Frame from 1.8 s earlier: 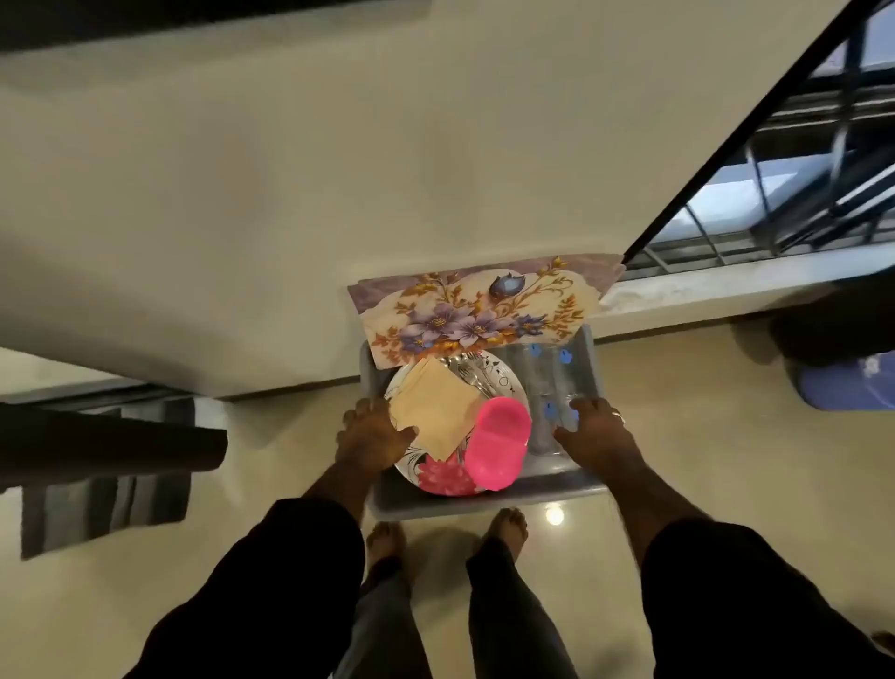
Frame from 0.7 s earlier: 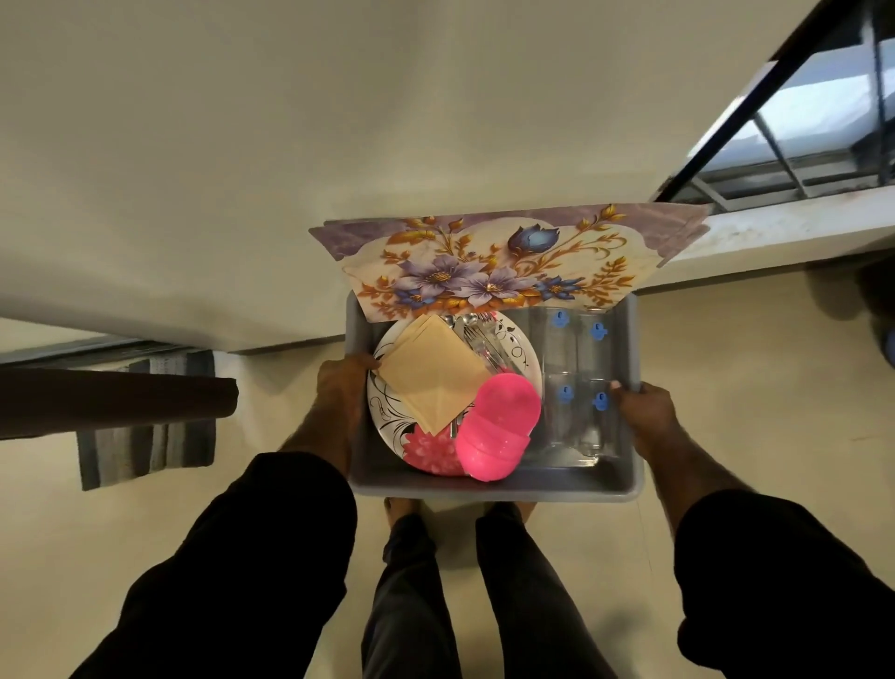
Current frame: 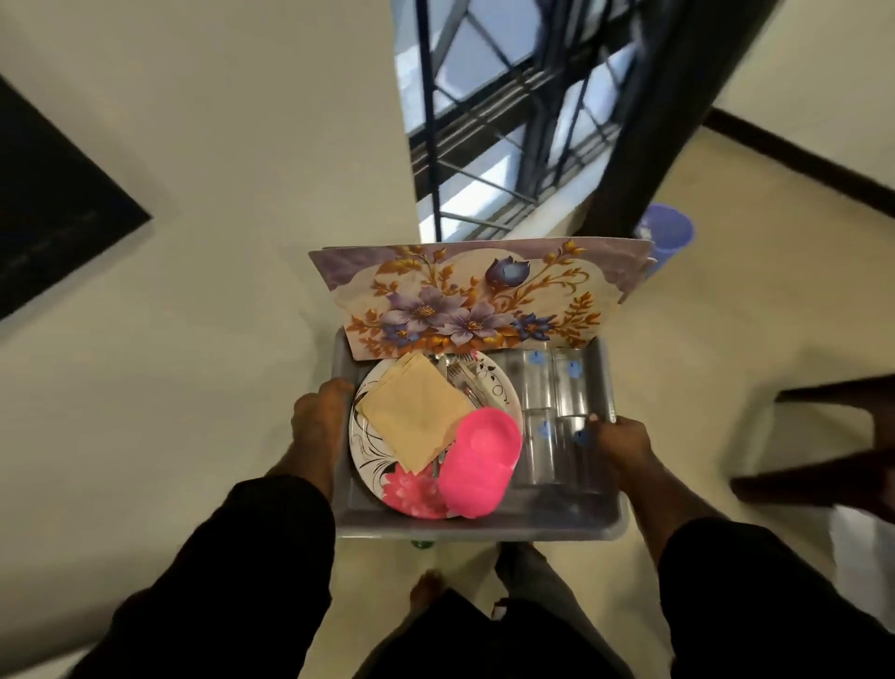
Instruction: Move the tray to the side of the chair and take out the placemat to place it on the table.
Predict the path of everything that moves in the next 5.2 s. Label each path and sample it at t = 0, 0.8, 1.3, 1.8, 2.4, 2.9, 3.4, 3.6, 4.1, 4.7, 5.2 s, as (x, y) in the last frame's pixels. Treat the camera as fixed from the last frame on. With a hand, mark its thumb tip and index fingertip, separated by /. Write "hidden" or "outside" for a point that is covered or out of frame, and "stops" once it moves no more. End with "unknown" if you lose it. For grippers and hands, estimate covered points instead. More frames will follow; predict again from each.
grey plastic tray with dishes: (478, 434) outside outside outside outside outside outside outside stops
floral placemat: (475, 298) outside hidden hidden outside outside outside outside outside hidden outside
left hand: (352, 384)/(346, 398) (670, 582)/(599, 544) outside outside outside outside outside outside outside unknown
right hand: (584, 425)/(590, 432) outside unknown

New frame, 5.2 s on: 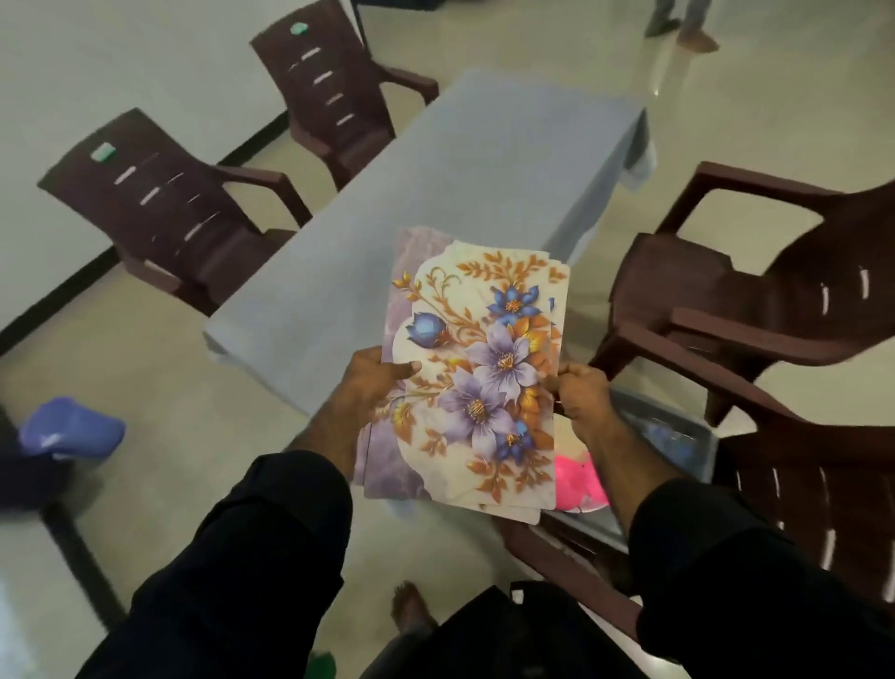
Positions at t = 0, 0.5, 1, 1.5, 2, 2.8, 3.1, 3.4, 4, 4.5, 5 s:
floral placemat: (473, 372) (361, 391) (375, 369) (393, 352) stops
floral placemat: hidden hidden hidden hidden hidden (291, 170) (299, 199) (301, 226) (281, 213) (268, 241) (267, 248)
left hand: (422, 373)/(417, 361) (276, 390)/(281, 382) (292, 337)/(303, 344) (314, 323)/(321, 315) (318, 303)/(317, 296) (239, 181)/(243, 177) (234, 224)/(239, 222) (256, 248)/(262, 243) (251, 220)/(262, 219) (241, 251)/(235, 256) (227, 246)/(239, 245)
right hand: (541, 392)/(543, 382) (402, 390)/(413, 394) (423, 380)/(421, 380) (401, 371)/(411, 367) (349, 384)/(394, 354) (334, 274)/(388, 249) (346, 228)/(346, 222) (336, 245)/(336, 248) (301, 253)/(309, 246) (294, 270)/(290, 266) (317, 274)/(313, 270)

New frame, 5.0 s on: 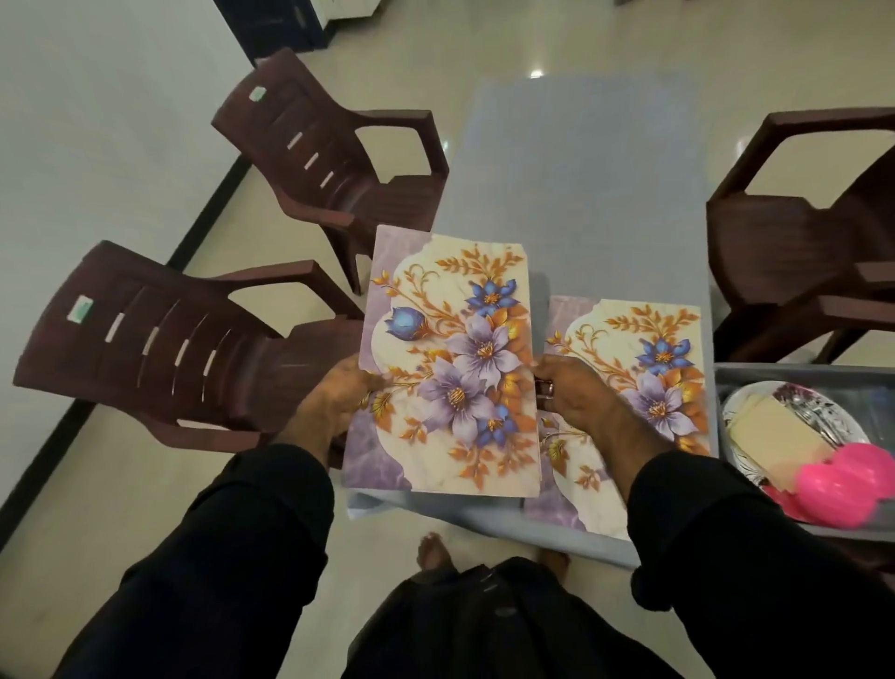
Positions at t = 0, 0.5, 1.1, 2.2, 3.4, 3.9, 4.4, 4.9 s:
floral placemat: hidden (496, 345) (550, 358) (473, 372) (486, 374) (486, 374) (486, 374) hidden
floral placemat: (447, 361) (393, 334) (346, 297) (331, 329) (335, 337) (247, 435) (72, 549) outside
left hand: (398, 378)/(398, 369) (345, 350)/(346, 340) (322, 304)/(321, 293) (298, 340)/(294, 326) (275, 373)/(283, 361) (201, 493)/(205, 474) (35, 625)/(39, 599) outside
right hand: (532, 371)/(522, 369) (483, 353)/(484, 355) (480, 395)/(484, 390) (448, 441)/(462, 395) (409, 361)/(402, 369) (311, 432)/(308, 429) (135, 523)/(136, 522) (43, 529)/(47, 526)

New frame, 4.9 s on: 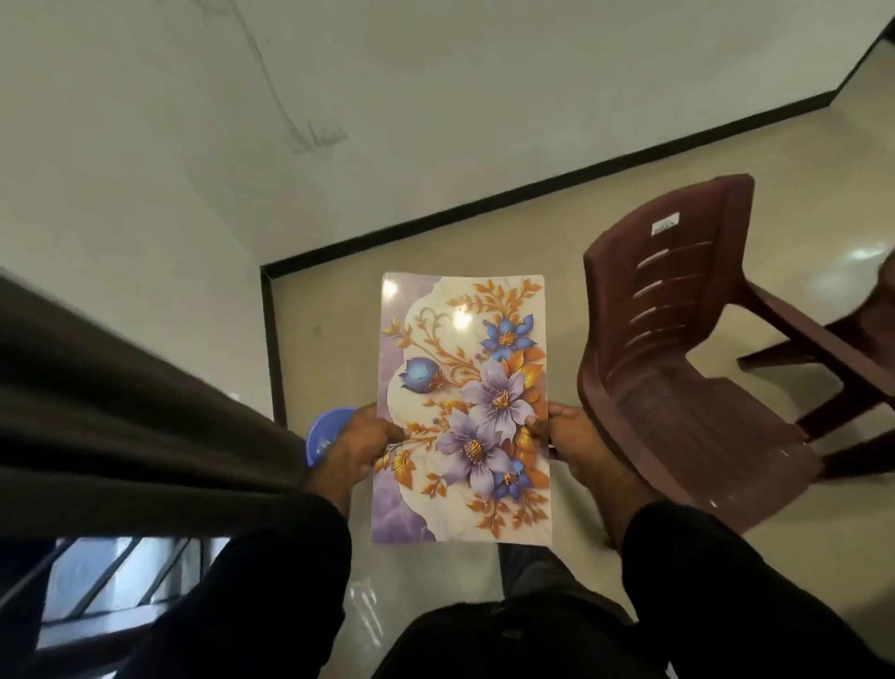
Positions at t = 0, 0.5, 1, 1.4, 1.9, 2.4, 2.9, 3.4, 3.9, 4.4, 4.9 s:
floral placemat: (463, 409) (471, 238) (495, 148) (565, 120) (696, 59) (823, 32) outside outside outside outside outside
left hand: (404, 439)/(407, 420) (423, 259)/(422, 247) (454, 143)/(457, 138) (534, 100)/(537, 96) (672, 31)/(671, 34) outside outside outside outside outside outside
right hand: (526, 424)/(522, 418) (527, 240)/(523, 233) (532, 151)/(531, 149) (596, 126)/(597, 125) (728, 62)/(728, 60) (843, 42)/(844, 46) outside outside outside outside outside

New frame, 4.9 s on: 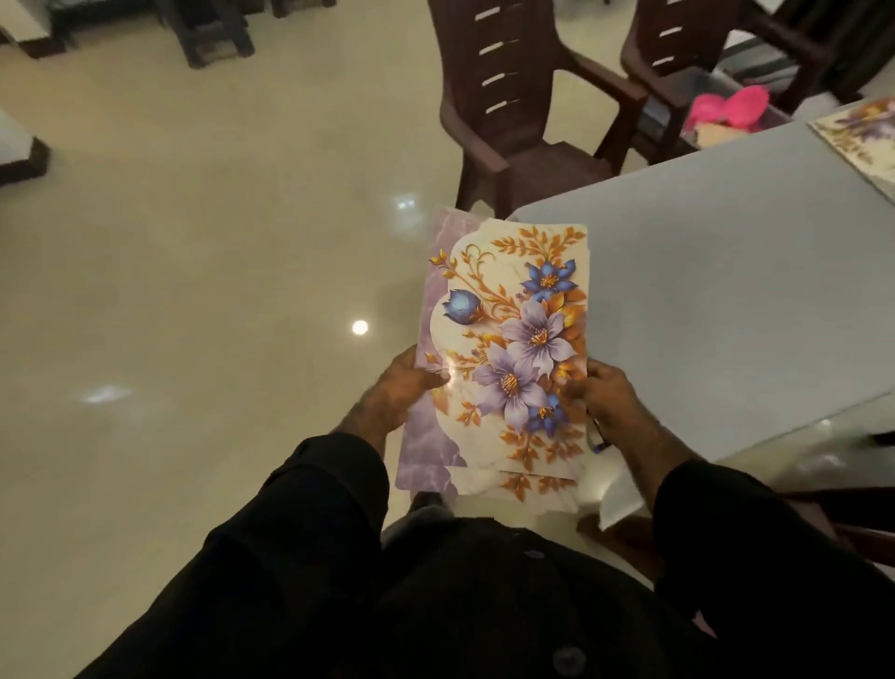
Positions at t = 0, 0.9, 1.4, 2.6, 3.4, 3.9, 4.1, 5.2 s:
floral placemat: (503, 347) (639, 261) (671, 302) (747, 350) stops
floral placemat: (482, 483) (557, 194) (607, 190) (743, 177) (726, 173) (755, 154) (713, 204) (682, 210)
left hand: (453, 384)/(450, 362) (563, 149)/(562, 162) (608, 173)/(614, 170) (738, 134)/(747, 142) (717, 141)/(727, 150) (744, 58)/outside (671, 122)/(701, 61) (589, 235)/(610, 212)
right hand: (562, 394)/(557, 380) (685, 271)/(675, 283) (668, 309)/(679, 319) (760, 264)/(823, 248) (823, 203)/(847, 191) (825, 178)/(832, 188) (748, 229)/(755, 246) (643, 289)/(667, 290)

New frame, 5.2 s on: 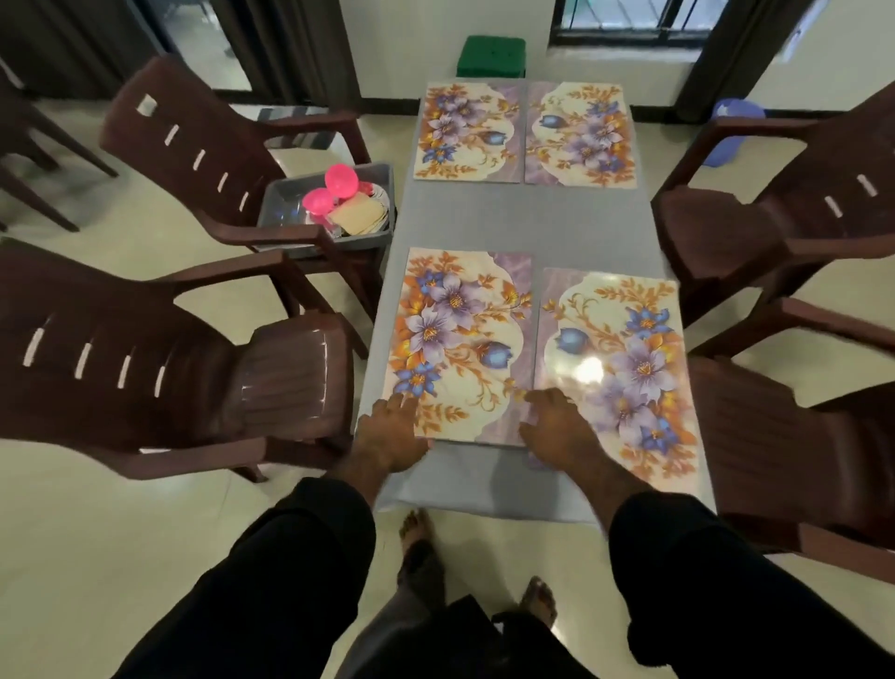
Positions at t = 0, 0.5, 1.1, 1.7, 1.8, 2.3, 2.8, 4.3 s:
floral placemat: (615, 371) (615, 371) (615, 371) (615, 371) (615, 371) (615, 371) (615, 371) (609, 389)
floral placemat: (461, 343) (451, 320) (447, 317) (446, 338) (444, 338) (442, 348) (439, 352) (465, 353)
left hand: (433, 441)/(413, 396) (404, 427)/(385, 385) (387, 397)/(387, 369) (376, 426)/(379, 396) (375, 429)/(377, 398) (369, 441)/(368, 410) (366, 446)/(366, 411) (559, 459)/(562, 409)
right hand: (524, 431)/(530, 403) (472, 414)/(485, 384) (478, 389)/(485, 353) (475, 412)/(484, 373) (474, 416)/(484, 376) (471, 427)/(481, 386) (475, 427)/(481, 381) (680, 453)/(672, 427)

